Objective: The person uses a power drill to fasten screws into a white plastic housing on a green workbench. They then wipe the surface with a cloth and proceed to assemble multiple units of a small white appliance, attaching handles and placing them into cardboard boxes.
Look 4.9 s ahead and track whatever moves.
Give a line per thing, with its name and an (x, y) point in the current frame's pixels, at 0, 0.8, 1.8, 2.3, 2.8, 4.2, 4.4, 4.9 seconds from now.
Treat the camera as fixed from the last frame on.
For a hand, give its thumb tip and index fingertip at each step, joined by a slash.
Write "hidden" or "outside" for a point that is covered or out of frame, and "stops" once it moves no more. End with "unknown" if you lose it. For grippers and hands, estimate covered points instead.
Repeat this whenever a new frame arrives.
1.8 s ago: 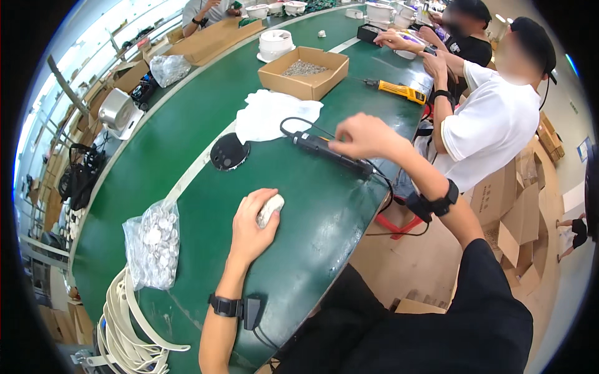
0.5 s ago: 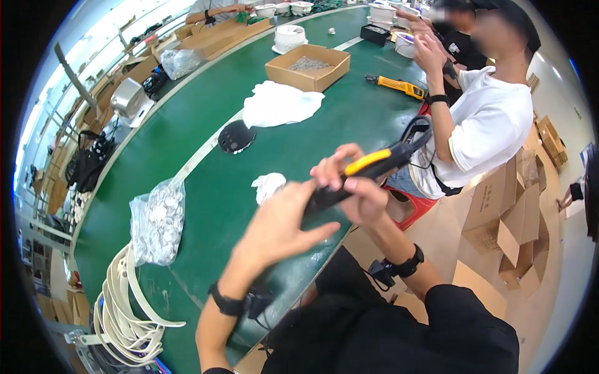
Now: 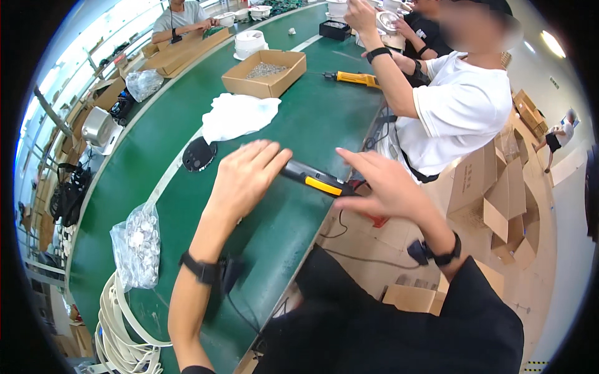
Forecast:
black electric screwdriver with yellow trigger: (309, 178) (279, 129) hidden hidden hidden hidden (272, 129) (272, 129)
white plastic wrapping bag: hidden hidden hidden hidden (452, 353) (446, 322) (419, 368) hidden
left hand: (272, 169)/(286, 153) (253, 235)/(247, 210) outside (410, 366)/(410, 360) outside (443, 325)/(452, 330) outside outside
right hand: (340, 195)/(344, 155) (302, 151)/(303, 127) (270, 228)/(257, 214) (268, 280)/(255, 287) (183, 309)/(178, 314) (291, 347)/(284, 347) (300, 354)/(291, 353) outside

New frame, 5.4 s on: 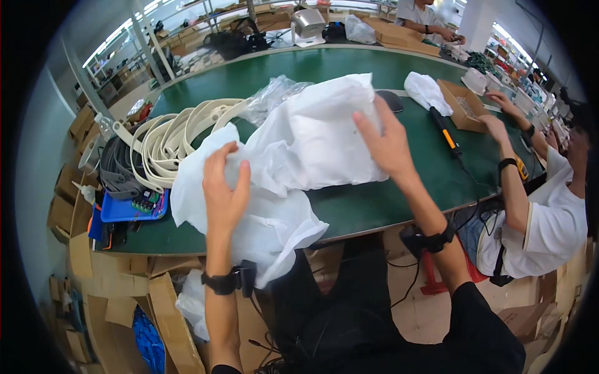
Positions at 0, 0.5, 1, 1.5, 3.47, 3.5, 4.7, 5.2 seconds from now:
silver and white fan with black round panel: (332, 140) (324, 143) (313, 147) (301, 152) (304, 163) (304, 164) (290, 171) (290, 171)
loose white plastic bag: (245, 220) (192, 322) (183, 311) stops
white plastic wrapping bag: (323, 133) (343, 126) (331, 122) (268, 75) hidden hidden hidden hidden
white strap handle: hidden hidden hidden hidden (292, 124) (292, 125) (220, 123) hidden
left hand: (250, 172)/(233, 142) (204, 321)/(195, 315) (198, 290)/(199, 279) (298, 167)/(236, 136) (259, 154)/(260, 176) (259, 157)/(263, 177) (159, 147)/(175, 99) (195, 315)/(178, 308)
right hand: (353, 118)/(366, 95) (397, 101)/(397, 91) (404, 45)/(396, 62) outside (331, 130)/(322, 134) (333, 130)/(323, 136) (259, 91)/(236, 74) (351, 151)/(326, 132)

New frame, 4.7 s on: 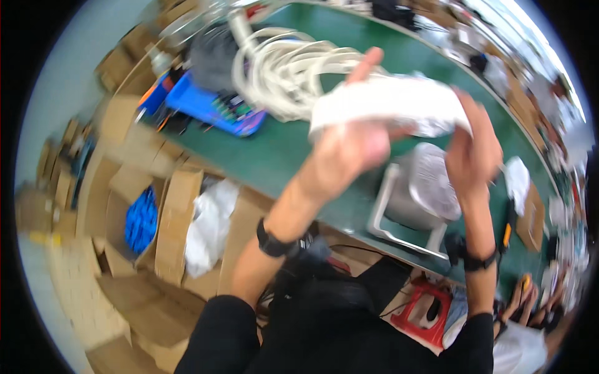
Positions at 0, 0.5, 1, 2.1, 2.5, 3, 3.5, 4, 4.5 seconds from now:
silver and white fan with black round panel: (421, 190) (421, 190) (437, 202) (422, 201) (415, 193) (405, 191) (403, 241) (423, 209) (437, 253)
white strap handle: (391, 101) hidden hidden (211, 161) (353, 91) stops
left hand: (368, 109)/(383, 54) (212, 227)/(200, 212) (247, 203)/(252, 203) (163, 247)/(164, 219) (382, 146)/(397, 122) (371, 211)/(375, 191) (383, 278)/(377, 184) (401, 236)/(449, 220) (405, 285)/(423, 301)
right hand: (451, 115)/(452, 89) (467, 214)/(467, 188) (455, 237)/(461, 224) (446, 236)/(443, 231) (445, 235)/(444, 227) (433, 239)/(444, 216) (426, 276)/(441, 233) (452, 232)/(487, 192) (482, 272)/(472, 227)

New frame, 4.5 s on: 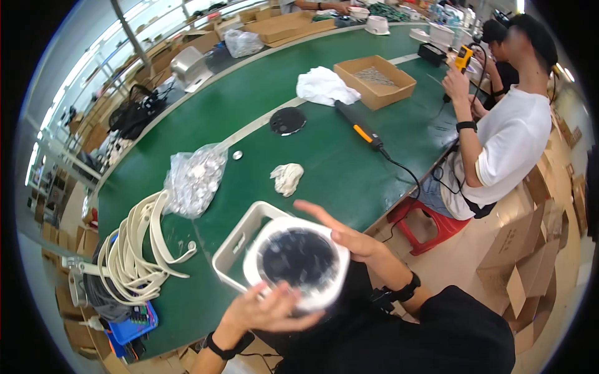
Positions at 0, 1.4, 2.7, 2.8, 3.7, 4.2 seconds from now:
small crumpled white rag: (286, 178) (214, 257) (165, 322) stops
silver and white fan with black round panel: (294, 264) (314, 205) (224, 176) stops
left hand: (301, 308)/(319, 309) (225, 245)/(217, 244) outside outside outside outside
right hand: (332, 238)/(300, 204) (354, 176)/(350, 157) (285, 199)/(281, 186) (252, 275)/(253, 266) (222, 290)/(222, 291) (244, 256)/(244, 256)

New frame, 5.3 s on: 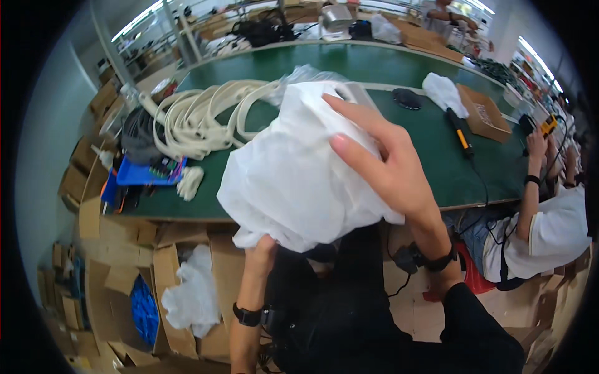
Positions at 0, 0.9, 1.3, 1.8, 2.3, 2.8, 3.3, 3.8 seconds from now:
silver fan with flat white base: hidden hidden hidden (287, 153) (306, 148) (302, 148) (309, 152) (311, 149)
white plastic wrapping bag: (299, 173) (281, 131) (268, 105) (291, 43) (237, 250) (206, 266) stops
white strap handle: hidden hidden hidden (285, 133) (279, 139) (279, 139) (316, 118) (316, 116)
left hand: (271, 234)/(263, 206) (228, 106)/(227, 109) (262, 171)/(224, 146) (283, 189)/(214, 157) (214, 283)/(212, 269) (199, 231)/(208, 231) (262, 150)/(267, 152) (269, 144)/(271, 150)
right hand: (339, 146)/(327, 107) (318, 61)/(326, 69) (315, 10)/(306, 32) (364, 97)/(349, 87) (330, 271)/(317, 264) (341, 188)/(358, 157) (360, 157)/(359, 152) (355, 153)/(360, 148)

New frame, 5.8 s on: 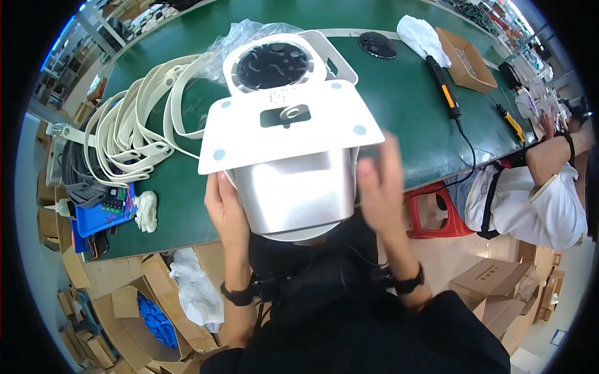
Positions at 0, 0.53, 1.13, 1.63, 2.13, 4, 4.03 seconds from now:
silver fan with flat white base: (293, 168) (296, 159) (295, 153) (299, 148) (308, 151) (296, 157) (296, 157)
white strap handle: (301, 237) (302, 229) (312, 234) (309, 234) (344, 228) (325, 235) (325, 235)
left hand: (220, 170)/(232, 159) (239, 194)/(236, 163) (249, 193)/(246, 160) (255, 189)/(249, 161) (251, 182)/(250, 161) (338, 249)/(348, 237) (339, 247)/(350, 236)
right hand: (354, 161)/(362, 130) (354, 166)/(350, 131) (365, 172)/(366, 164) (363, 163)/(354, 155) (400, 174)/(389, 167) (404, 194)/(382, 192) (409, 196)/(385, 192)

